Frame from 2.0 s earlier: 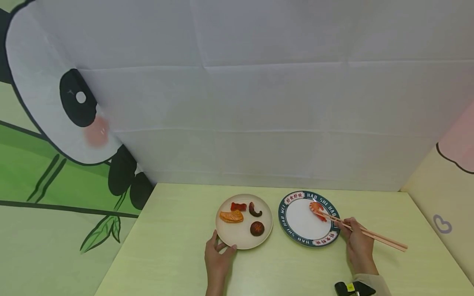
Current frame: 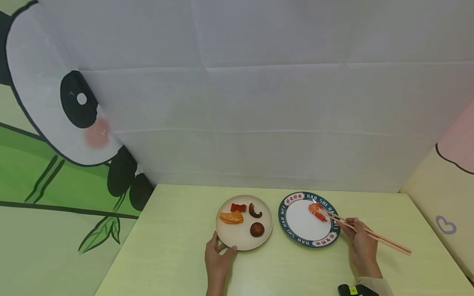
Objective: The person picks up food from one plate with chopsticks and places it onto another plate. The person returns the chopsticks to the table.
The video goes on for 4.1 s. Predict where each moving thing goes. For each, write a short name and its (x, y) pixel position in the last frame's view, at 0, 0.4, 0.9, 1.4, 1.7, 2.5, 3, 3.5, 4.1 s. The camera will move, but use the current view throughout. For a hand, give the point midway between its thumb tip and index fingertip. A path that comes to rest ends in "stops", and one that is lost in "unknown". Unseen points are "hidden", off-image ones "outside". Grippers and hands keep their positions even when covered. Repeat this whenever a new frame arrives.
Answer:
wooden chopsticks: (367, 232) (368, 231) (366, 232) (361, 231) (357, 229) (348, 228) (344, 229) (339, 230) (333, 231)
right hand: (342, 215) (343, 214) (340, 214) (336, 214) (334, 214) (328, 215) (324, 216) (319, 217) (312, 219)

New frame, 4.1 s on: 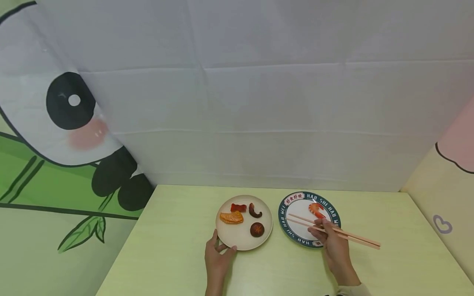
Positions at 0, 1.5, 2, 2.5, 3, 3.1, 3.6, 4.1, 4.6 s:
wooden chopsticks: (333, 231) (323, 233) (321, 233) (317, 234) (316, 234) (316, 234) (308, 235) (301, 235) (296, 237)
right hand: (312, 219) (302, 222) (300, 222) (297, 224) (295, 224) (294, 224) (285, 226) (278, 229) (271, 230)

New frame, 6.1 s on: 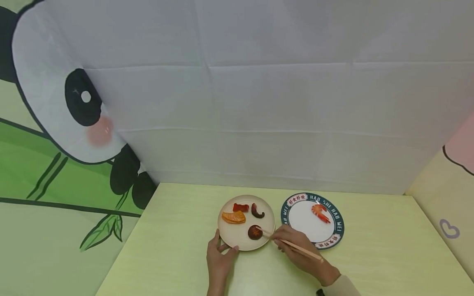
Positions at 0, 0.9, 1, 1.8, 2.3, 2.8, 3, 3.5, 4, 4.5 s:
wooden chopsticks: (290, 244) (281, 244) (281, 244) (282, 240) (285, 234) (287, 233) (288, 232) (291, 232) stops
right hand: (265, 239) (258, 238) (257, 238) (257, 236) (262, 229) (266, 226) (267, 226) (271, 224) stops

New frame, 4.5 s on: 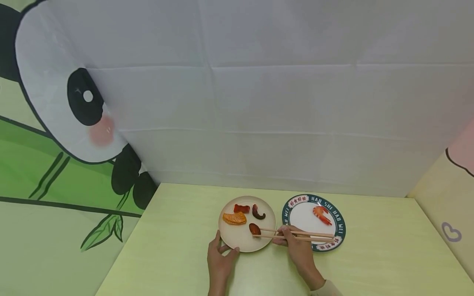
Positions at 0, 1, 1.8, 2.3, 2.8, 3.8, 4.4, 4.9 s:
wooden chopsticks: (294, 235) (305, 234) (315, 233) (321, 234) (326, 234) (338, 236) (343, 238) (348, 239)
round brown mushroom: (255, 229) (263, 224) (271, 218) (276, 218) (280, 216) (291, 216) (296, 217) (299, 217)
right hand: (273, 227) (285, 224) (295, 222) (300, 223) (305, 222) (316, 222) (320, 224) (324, 223)

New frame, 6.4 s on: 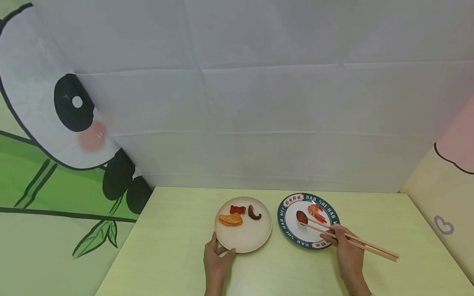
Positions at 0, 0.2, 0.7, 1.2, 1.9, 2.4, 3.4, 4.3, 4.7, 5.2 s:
wooden chopsticks: (350, 239) (352, 240) (357, 242) (360, 244) (365, 245) (368, 246) (373, 246) stops
round brown mushroom: (301, 217) (304, 217) (307, 219) (310, 220) (314, 220) (317, 221) (321, 222) (323, 223) stops
right hand: (326, 223) (328, 224) (331, 225) (335, 225) (339, 226) (341, 228) (347, 228) (344, 229) stops

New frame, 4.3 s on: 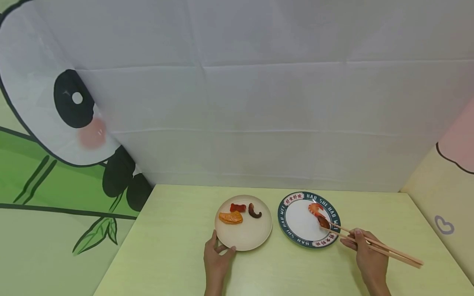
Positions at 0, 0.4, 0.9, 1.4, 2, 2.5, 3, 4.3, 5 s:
wooden chopsticks: (373, 245) (372, 245) (372, 244) (369, 243) (366, 243) (365, 244) (363, 244) (357, 248) (356, 249)
right hand: (345, 228) (345, 229) (344, 229) (340, 227) (336, 228) (334, 230) (332, 231) (330, 237) (328, 239)

